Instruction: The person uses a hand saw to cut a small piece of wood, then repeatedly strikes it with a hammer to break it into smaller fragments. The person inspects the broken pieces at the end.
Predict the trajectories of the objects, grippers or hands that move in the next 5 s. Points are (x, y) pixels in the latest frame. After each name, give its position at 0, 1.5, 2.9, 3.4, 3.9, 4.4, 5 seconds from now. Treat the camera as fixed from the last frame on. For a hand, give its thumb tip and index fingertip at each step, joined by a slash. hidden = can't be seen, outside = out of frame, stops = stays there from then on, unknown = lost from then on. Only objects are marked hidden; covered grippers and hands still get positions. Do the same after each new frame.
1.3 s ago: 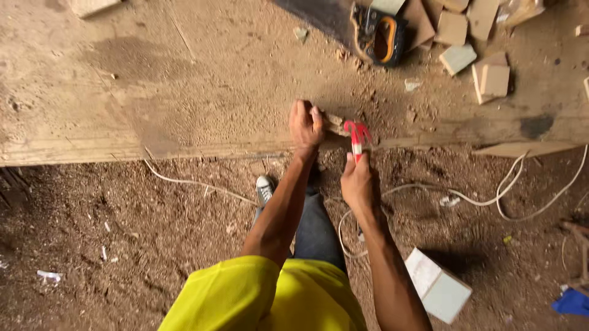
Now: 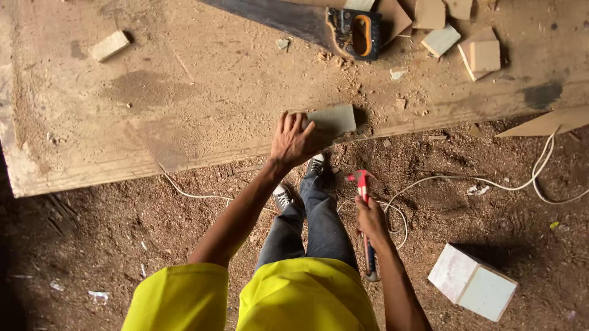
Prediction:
red claw hammer: (365, 211) (365, 157) (357, 169) (343, 163) (319, 144) (308, 143) (304, 138)
stepped particleboard piece with chipped end: (329, 122) (320, 116) (319, 123) (307, 112) (301, 131) stops
left hand: (323, 152)/(311, 122) (323, 102)/(316, 99) (295, 115)/(294, 114) (287, 121)/(275, 105) (289, 136)/(279, 128) (294, 137)/(282, 127) (294, 136)/(284, 124)
right hand: (358, 198)/(354, 204) (358, 154)/(356, 160) (351, 160)/(346, 171) (336, 158)/(337, 170) (305, 147)/(309, 149) (301, 150)/(308, 151) (298, 140)/(307, 140)

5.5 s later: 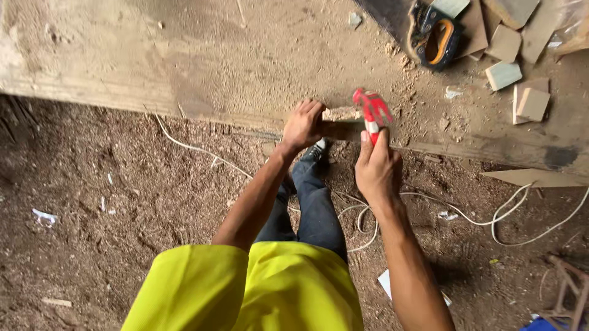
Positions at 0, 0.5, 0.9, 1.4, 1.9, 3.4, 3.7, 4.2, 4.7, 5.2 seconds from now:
red claw hammer: (374, 133) (353, 145) (371, 135) (360, 144) (371, 132) (401, 221) stops
stepped particleboard piece with chipped end: (341, 124) (339, 132) (339, 122) (340, 126) (339, 117) (586, 217) outside hidden hidden hidden
left hand: (324, 130)/(320, 116) (325, 130)/(321, 117) (323, 133)/(321, 106) (329, 127)/(321, 116) (321, 130)/(319, 112) (475, 221)/(582, 283) unknown
right hand: (363, 144)/(365, 143) (353, 148)/(356, 155) (356, 142)/(360, 150) (354, 144)/(357, 149) (357, 137)/(362, 141) outside/(586, 167) outside unknown

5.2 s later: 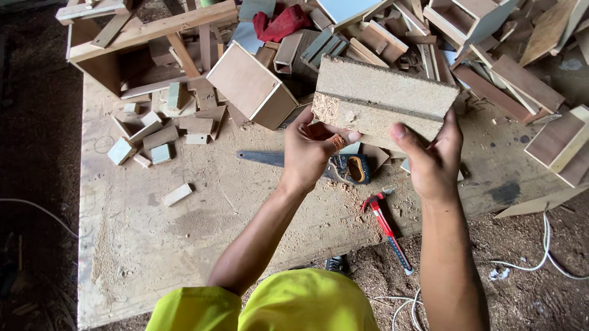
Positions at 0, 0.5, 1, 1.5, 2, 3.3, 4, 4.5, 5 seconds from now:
stepped particleboard piece with chipped end: (384, 101) (393, 111) (405, 118) (437, 126) (429, 130) (417, 150) (427, 139) (423, 137) (414, 129)
left hand: (355, 134)/(343, 112) (360, 141)/(350, 113) (370, 146)/(360, 120) (392, 168)/(371, 166) (382, 159)/(387, 158) (365, 179)/(375, 172) (397, 175)/(392, 169) (386, 172)/(372, 186) (385, 161)/(382, 159)
right hand: (398, 126)/(416, 95) (404, 137)/(424, 104) (422, 140)/(438, 112) (464, 149)/(475, 121) (456, 154)/(471, 122) (447, 168)/(456, 142) (449, 165)/(470, 133) (447, 163)/(466, 134) (437, 153)/(455, 126)

